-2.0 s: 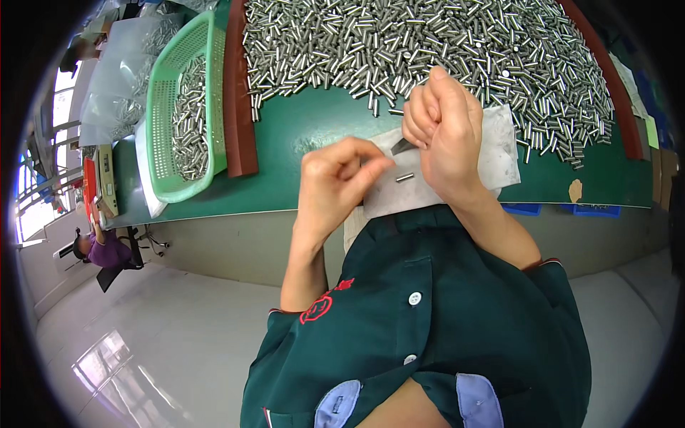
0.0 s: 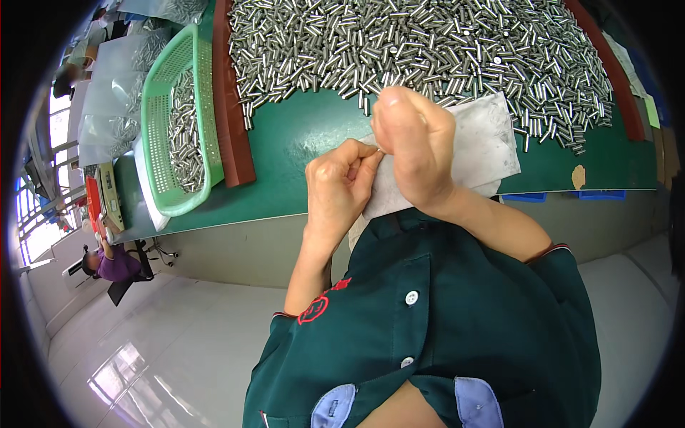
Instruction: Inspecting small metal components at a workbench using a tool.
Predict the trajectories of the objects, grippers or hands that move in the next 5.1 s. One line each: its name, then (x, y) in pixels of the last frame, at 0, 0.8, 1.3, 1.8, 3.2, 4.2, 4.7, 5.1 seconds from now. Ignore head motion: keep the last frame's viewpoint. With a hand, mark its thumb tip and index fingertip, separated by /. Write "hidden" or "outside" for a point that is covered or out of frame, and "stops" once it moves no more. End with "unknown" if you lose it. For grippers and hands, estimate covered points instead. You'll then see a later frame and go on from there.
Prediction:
small steel pin: hidden hidden (352, 99) (331, 111) (376, 155) (379, 156) (351, 144) (348, 141)
handful of steel pins: hidden (317, 143) hidden hidden (356, 163) hidden hidden (337, 170)
left hand: (372, 155)/(367, 158) (299, 113)/(323, 116) (346, 106)/(339, 103) (321, 115)/(331, 105) (371, 161)/(361, 164) (373, 160)/(362, 165) (347, 147)/(355, 143) (333, 135)/(353, 127)
right hand: (390, 88)/(400, 135) (409, 75)/(413, 117) (415, 70)/(419, 117) (409, 74)/(415, 115) (430, 69)/(433, 117) (392, 89)/(401, 136) (399, 77)/(408, 125) unknown

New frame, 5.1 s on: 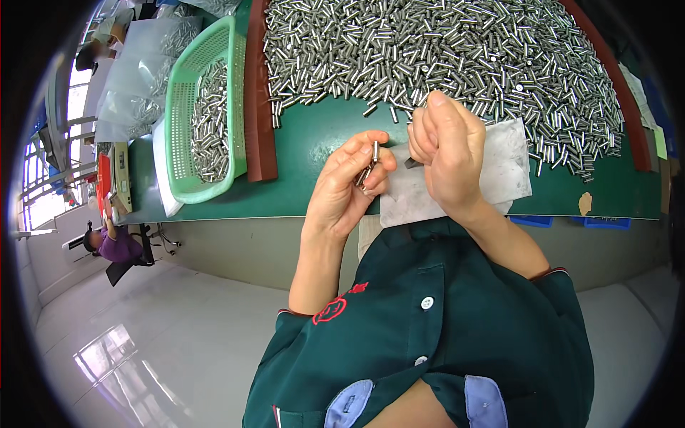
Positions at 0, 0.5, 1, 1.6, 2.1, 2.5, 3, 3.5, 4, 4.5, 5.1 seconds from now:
small steel pin: (370, 110) (370, 110) (366, 122) (402, 164) (403, 167) (402, 166) (402, 166) (402, 166) (389, 157) (364, 143) hidden
left hand: (362, 144)/(382, 138) (370, 118)/(358, 115) (359, 119)/(365, 120) (393, 167)/(389, 168) (395, 172)/(387, 175) (395, 171)/(386, 174) (394, 171)/(388, 173) (395, 172)/(389, 174) (379, 161)/(377, 167) (348, 132)/(364, 131) (382, 120)/(383, 114)

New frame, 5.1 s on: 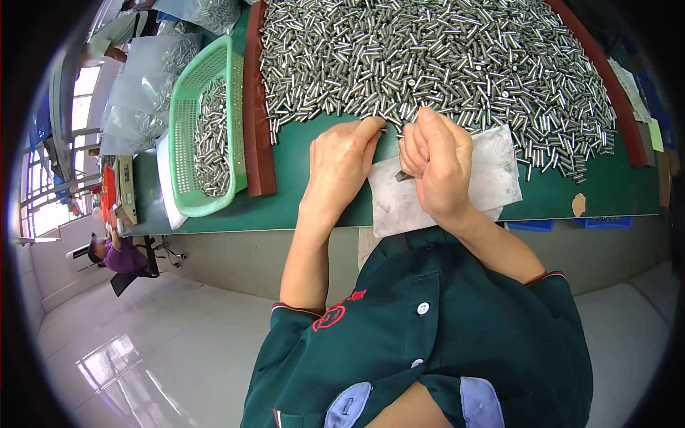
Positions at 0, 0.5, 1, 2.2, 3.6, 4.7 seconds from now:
small steel pin: (383, 128) (361, 149) (375, 160) (392, 179) (355, 159) hidden
handful of steel pins: hidden hidden (351, 166) (376, 191) (349, 186) hidden
left hand: (373, 134)/(374, 128) (360, 150)/(363, 150) (369, 163)/(372, 162) (386, 185)/(379, 187) (346, 157)/(365, 150) (381, 160)/(377, 114)

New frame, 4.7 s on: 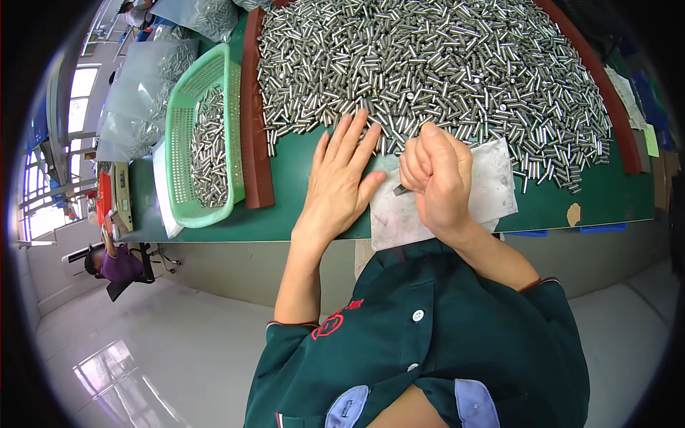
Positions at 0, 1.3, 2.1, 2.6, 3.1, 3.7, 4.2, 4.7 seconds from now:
small steel pin: hidden (362, 167) (362, 167) (366, 168) (357, 166) (347, 163) (325, 164) hidden
left hand: (379, 173)/(375, 127) (329, 153)/(330, 146) (316, 153)/(335, 143) (353, 174)/(349, 171) (343, 165)/(344, 164) (343, 170)/(344, 157) (314, 161)/(331, 150) (350, 174)/(341, 173)

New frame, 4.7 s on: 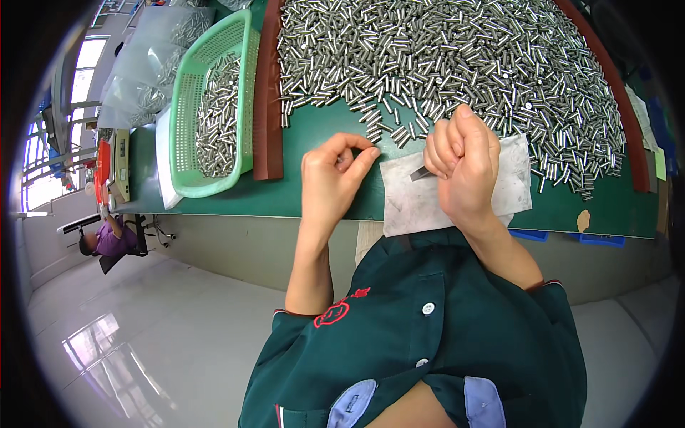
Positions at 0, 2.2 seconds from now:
small steel pin: (375, 139) (402, 172)
left hand: (368, 154)/(359, 152) (394, 176)/(387, 177)

